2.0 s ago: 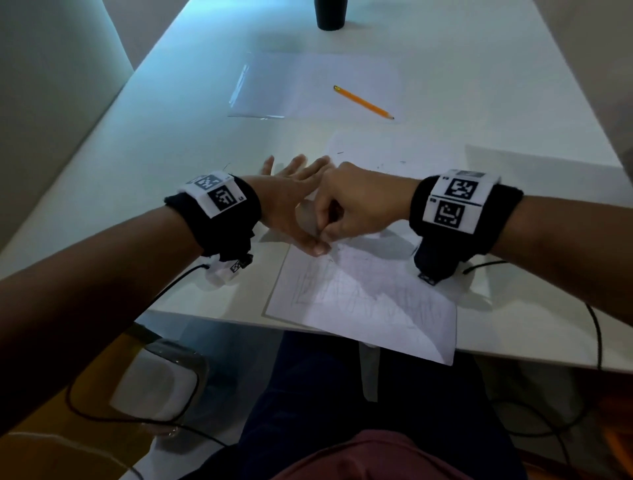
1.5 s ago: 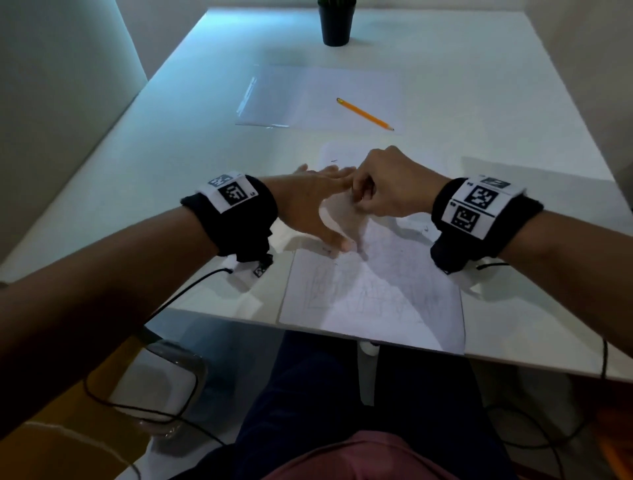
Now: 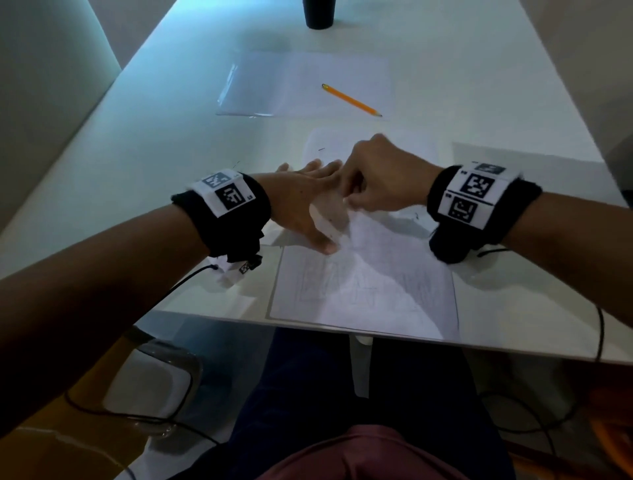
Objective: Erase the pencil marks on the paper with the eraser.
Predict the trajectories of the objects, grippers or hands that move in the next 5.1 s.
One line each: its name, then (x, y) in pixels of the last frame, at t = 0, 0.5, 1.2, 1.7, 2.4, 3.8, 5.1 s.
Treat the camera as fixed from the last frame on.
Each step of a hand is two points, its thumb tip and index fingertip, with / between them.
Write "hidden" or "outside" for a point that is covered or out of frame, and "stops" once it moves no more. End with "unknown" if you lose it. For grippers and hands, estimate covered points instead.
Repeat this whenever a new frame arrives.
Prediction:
small white eraser: (345, 203) (350, 200) (358, 197) (358, 202) (358, 209) (369, 203) hidden
left hand: (338, 252)/(354, 180) (337, 251)/(352, 181) (336, 251)/(347, 167) (335, 252)/(349, 172) (336, 250)/(344, 166) stops
right hand: (352, 203)/(346, 205) (350, 230)/(346, 238) (362, 195)/(365, 200) (354, 215)/(359, 220) (362, 204)/(368, 209) (374, 200)/(381, 202) (361, 233)/(369, 233)

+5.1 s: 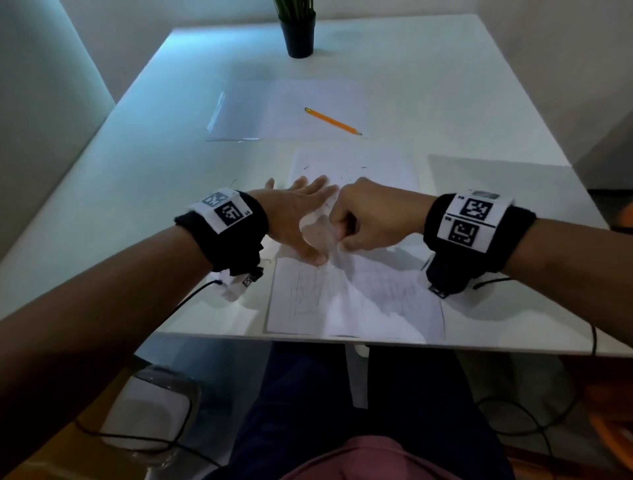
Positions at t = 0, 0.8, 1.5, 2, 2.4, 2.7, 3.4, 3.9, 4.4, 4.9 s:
small white eraser: hidden hidden hidden (340, 212) (340, 219) (339, 223) hidden hidden hidden (358, 216)
left hand: (324, 263)/(333, 183) (326, 262)/(339, 203) (324, 264)/(336, 193) (324, 264)/(335, 185) (325, 264)/(339, 202) (324, 265)/(334, 195) (321, 263)/(333, 192) (338, 258)/(353, 191) (357, 266)/(364, 205) (356, 266)/(362, 191)
right hand: (347, 244)/(354, 244) (330, 226)/(332, 229) (335, 238)/(339, 238) (347, 208)/(349, 210) (338, 225)/(342, 225) (341, 219)/(346, 219) (343, 241)/(347, 243) (344, 246)/(345, 243) (356, 220)/(355, 223) (365, 214)/(367, 218)

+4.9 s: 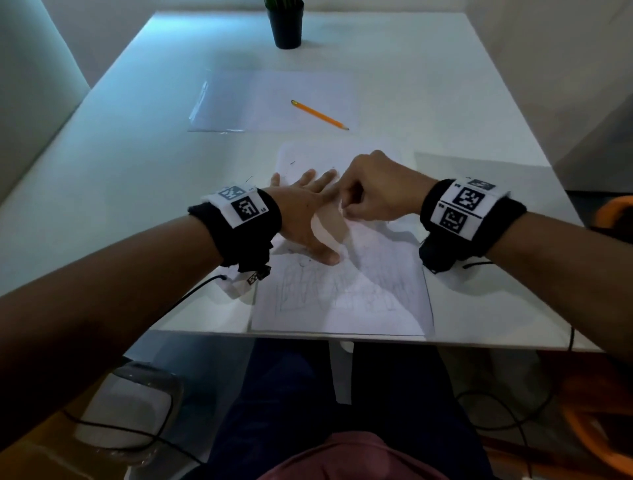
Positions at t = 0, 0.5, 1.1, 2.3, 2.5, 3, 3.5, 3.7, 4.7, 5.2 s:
left hand: (341, 263)/(348, 187) (342, 263)/(347, 189) (340, 264)/(347, 193) (348, 268)/(348, 209) (341, 267)/(352, 221) (339, 265)/(353, 205) (339, 269)/(362, 214) (343, 269)/(358, 217) (340, 267)/(361, 204) (342, 268)/(359, 203)
right hand: (350, 210)/(353, 214) (345, 235)/(350, 235) (345, 231)/(351, 231) (348, 238)/(353, 241) (348, 228)/(351, 232) (348, 207)/(351, 211) (352, 232)/(360, 231) (353, 240)/(358, 243) (358, 236)/(364, 238) (357, 228)/(364, 233)

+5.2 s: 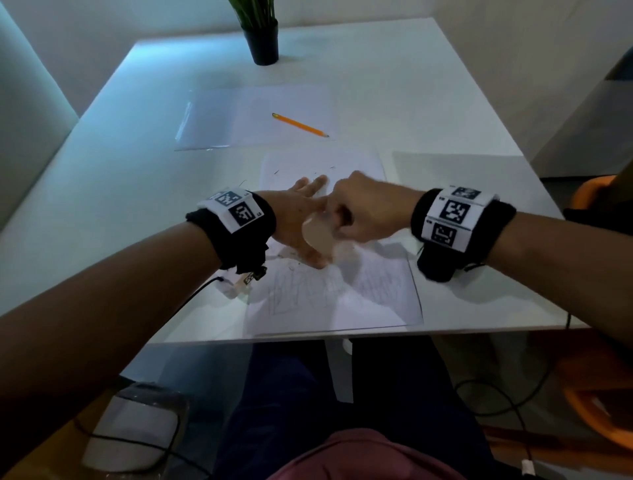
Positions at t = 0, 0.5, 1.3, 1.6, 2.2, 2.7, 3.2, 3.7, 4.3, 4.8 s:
small white eraser: hidden hidden hidden hidden hidden (341, 236) (340, 241) (363, 256) (357, 242) (356, 250)
left hand: (330, 269)/(343, 206) (325, 268)/(345, 201) (329, 275)/(342, 212) (328, 275)/(340, 200) (323, 274)/(341, 204) (320, 272)/(341, 192) (341, 243)/(346, 228) (356, 253)/(361, 246) (354, 243)/(357, 237) (349, 247)/(354, 243)
right hand: (342, 230)/(348, 234) (344, 226)/(349, 229) (332, 257)/(337, 258) (339, 254)/(345, 256) (342, 243)/(347, 245) (336, 228)/(341, 231) (378, 254)/(357, 181) (373, 263)/(353, 182) (373, 264)/(352, 183) (371, 265)/(348, 186)

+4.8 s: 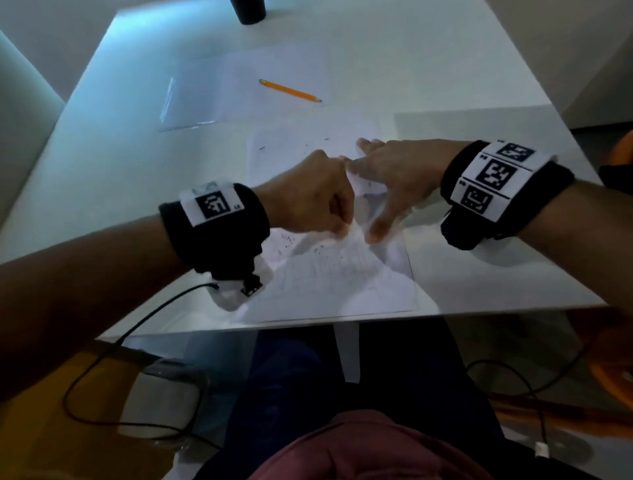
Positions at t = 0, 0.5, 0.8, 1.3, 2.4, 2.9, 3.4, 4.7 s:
white paper with pencil marks: (320, 211) (320, 211) (310, 210) (301, 207) stops
small white eraser: (349, 230) (345, 237) (334, 179) (343, 214) hidden hidden hidden (336, 219)
left hand: (342, 227)/(347, 222) (341, 236)/(343, 232) (330, 180)/(333, 174) (338, 216)/(340, 210) (339, 190)/(346, 187) (335, 180)/(342, 183) (341, 187)/(346, 187) (335, 214)/(340, 214)
right hand: (367, 245)/(342, 157) (359, 218)/(335, 157) (351, 220)/(336, 159) (345, 204)/(330, 155) (347, 208)/(337, 169) (348, 209)/(342, 170) (347, 210)/(338, 172) (354, 218)/(333, 166)

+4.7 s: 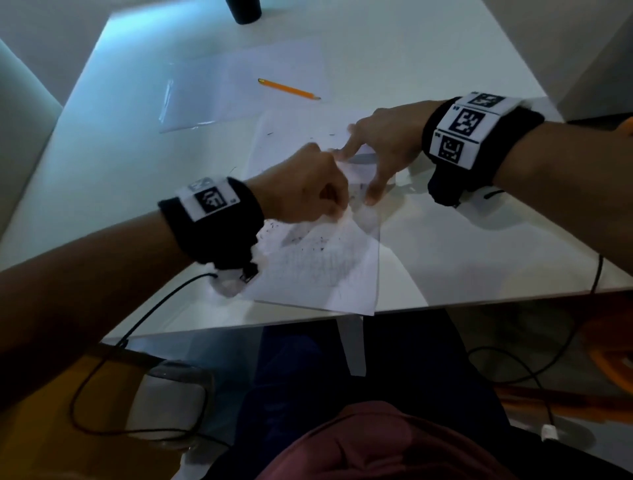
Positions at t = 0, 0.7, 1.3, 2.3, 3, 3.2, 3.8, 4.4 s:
small white eraser: (340, 215) (359, 206) (356, 240) (363, 182) (363, 210) (356, 235) (359, 180) (356, 202)
left hand: (339, 210)/(343, 209) (355, 197)/(362, 197) (350, 236)/(353, 236) (361, 179)/(364, 175) (360, 207)/(363, 211) (353, 228)/(356, 228) (358, 180)/(361, 177) (363, 174)/(368, 175)
right hand: (358, 214)/(334, 163) (363, 215)/(344, 161) (367, 215)/(336, 146) (365, 188)/(351, 148) (366, 199)/(346, 151) (363, 199)/(345, 145) (366, 199)/(350, 154) (368, 201)/(357, 165)

